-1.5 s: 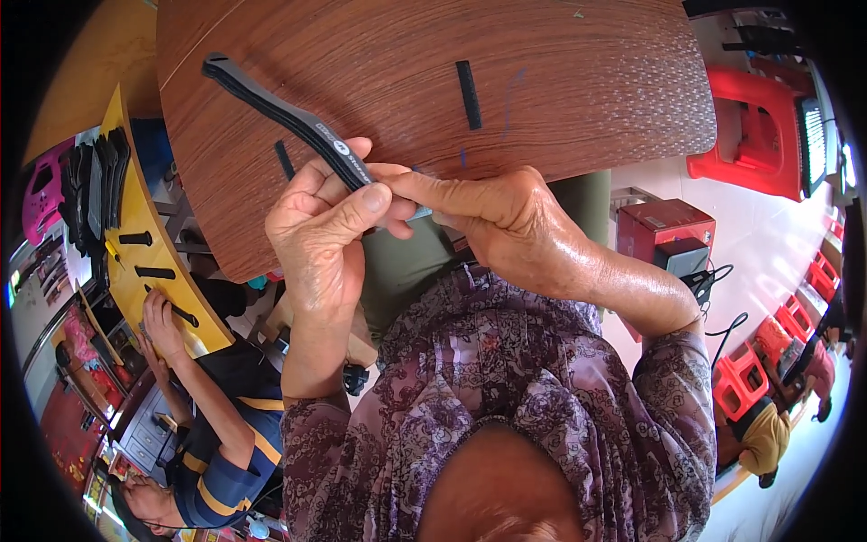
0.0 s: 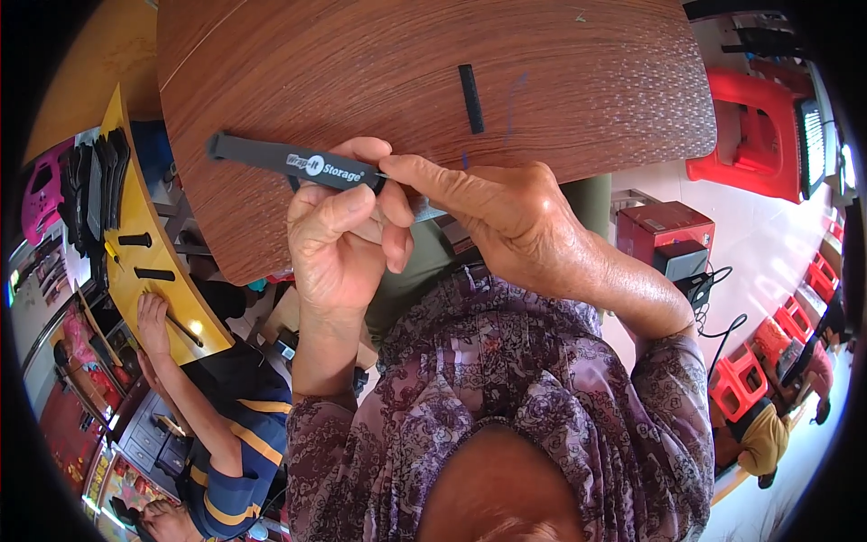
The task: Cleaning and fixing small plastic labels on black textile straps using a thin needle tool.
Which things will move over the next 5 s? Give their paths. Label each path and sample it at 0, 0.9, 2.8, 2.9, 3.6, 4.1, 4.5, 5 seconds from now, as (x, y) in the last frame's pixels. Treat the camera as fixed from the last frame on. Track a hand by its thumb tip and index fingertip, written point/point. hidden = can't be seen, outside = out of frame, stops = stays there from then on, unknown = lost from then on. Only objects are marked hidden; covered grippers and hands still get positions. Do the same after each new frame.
black strap with white logo: (295, 161) (291, 156) (295, 148) (295, 148) (290, 146) (285, 149) (287, 146) (354, 87)
thin metal needle tool: (390, 178) (397, 189) (405, 183) (405, 186) hidden hidden (389, 202) (404, 198)
left hand: (357, 191)/(381, 139) (330, 179)/(372, 172) (382, 201)/(367, 144) (375, 203)/(363, 146) (363, 203)/(356, 148) (382, 200)/(363, 157) (385, 205)/(367, 155) (378, 209)/(377, 152)
right hand: (458, 202)/(401, 155) (468, 212)/(400, 157) (435, 204)/(391, 168) (435, 208)/(391, 169) (455, 225)/(386, 174) (441, 225)/(391, 187) (431, 230)/(393, 198) (427, 215)/(388, 180)

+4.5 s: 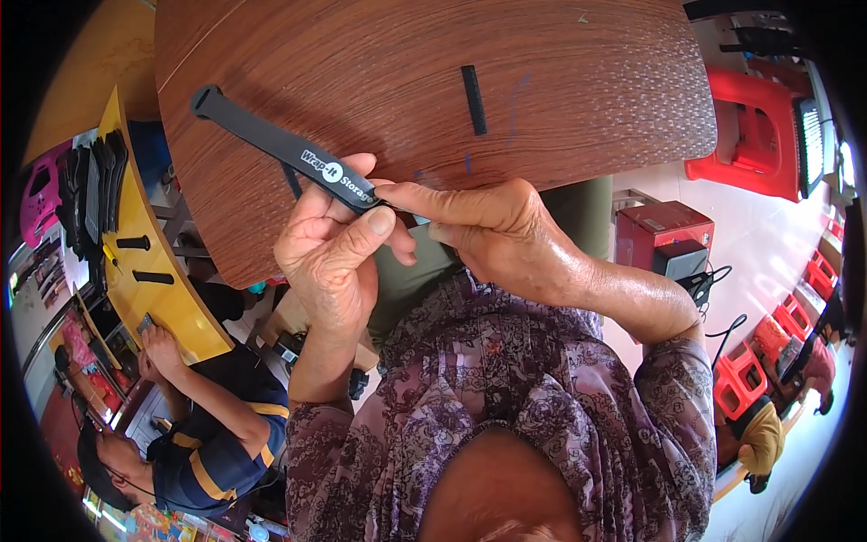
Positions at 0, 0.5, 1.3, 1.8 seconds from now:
black strap with white logo: (287, 149) (354, 88) (373, 40) (396, 33)
thin metal needle tool: (390, 205) (406, 201) (408, 105) (486, 119)
left hand: (387, 208)/(367, 157) (380, 211)/(378, 155) (361, 120)/(384, 110) (412, 175)/(425, 120)
right hand: (432, 233)/(394, 200) (429, 217)/(389, 183) (421, 126)/(411, 150) (488, 157)/(462, 129)

